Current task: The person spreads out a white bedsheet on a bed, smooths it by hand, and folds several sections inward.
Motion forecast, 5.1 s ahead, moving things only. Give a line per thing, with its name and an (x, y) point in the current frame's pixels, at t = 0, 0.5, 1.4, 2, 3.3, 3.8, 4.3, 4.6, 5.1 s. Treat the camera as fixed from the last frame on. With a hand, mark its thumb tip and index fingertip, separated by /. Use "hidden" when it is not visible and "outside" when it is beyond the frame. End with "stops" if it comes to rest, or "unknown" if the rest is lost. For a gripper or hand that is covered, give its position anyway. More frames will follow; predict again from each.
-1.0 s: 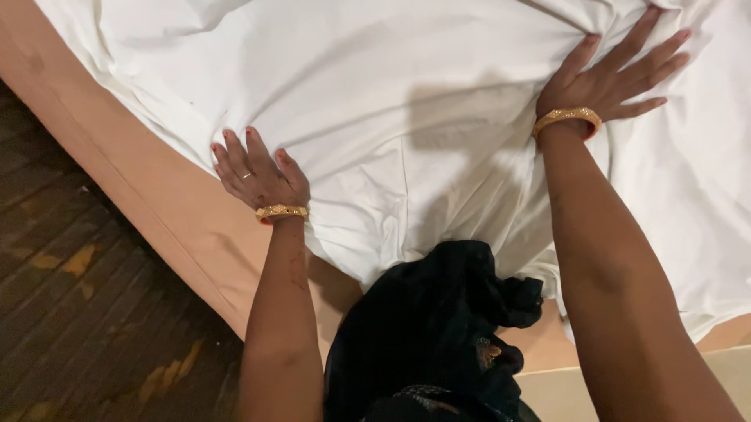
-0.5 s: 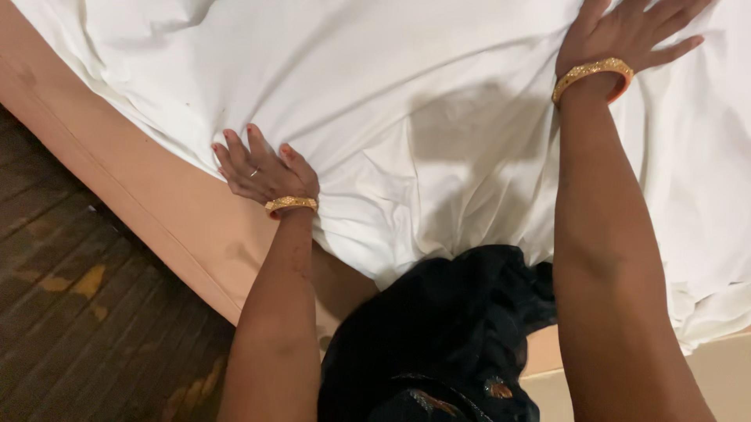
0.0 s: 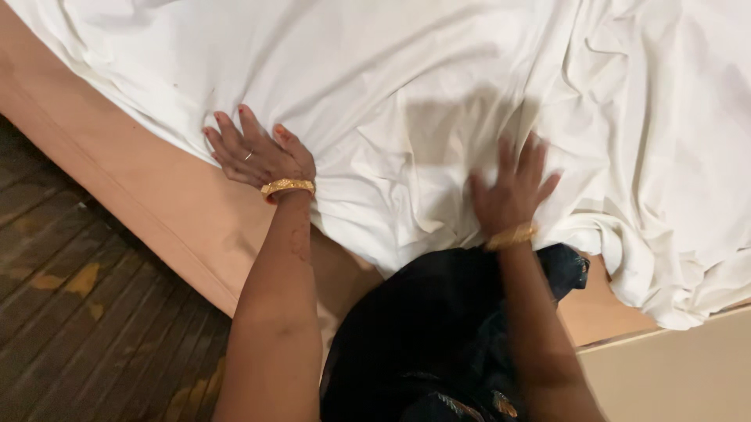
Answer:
white bedsheet: (422, 111) (450, 114) (473, 156) (494, 181) (516, 201) (457, 241) (459, 261) (463, 277) (480, 237)
left hand: (272, 128)/(240, 106) (268, 122)/(236, 101) (328, 167)/(288, 147) (451, 245)/(401, 214) (423, 228)/(398, 202) (443, 247)/(414, 221) (439, 273)/(417, 243) (455, 307)/(440, 288) (443, 288)/(442, 280)
right hand: (472, 178)/(506, 137) (571, 161)/(595, 142) (570, 159)/(596, 135) (563, 152)/(592, 127) (454, 309)/(462, 293) (453, 315)/(458, 298) (435, 401)/(423, 389) (473, 293)/(496, 272) (465, 271)/(491, 252)

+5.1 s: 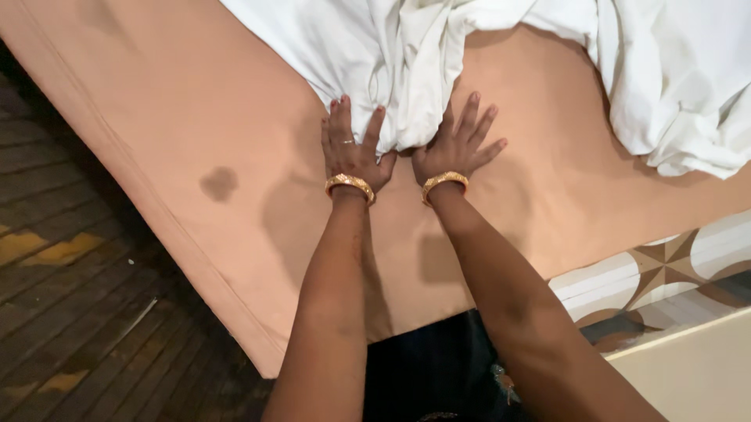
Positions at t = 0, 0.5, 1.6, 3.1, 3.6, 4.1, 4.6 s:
white bedsheet: (422, 35) outside (428, 55) (421, 160) (422, 168) (399, 187) (391, 195)
left hand: (392, 152)/(382, 108) (394, 155)/(382, 112) (371, 152)/(368, 121) (365, 246)/(361, 235) (319, 258)/(327, 233) (201, 327)/(204, 283) (258, 361)/(256, 372)
right hand: (420, 134)/(449, 99) (412, 134)/(452, 104) (419, 132)/(448, 98) (440, 256)/(448, 241) (471, 286)/(456, 270) (484, 295)/(472, 278) (465, 309)/(468, 281)

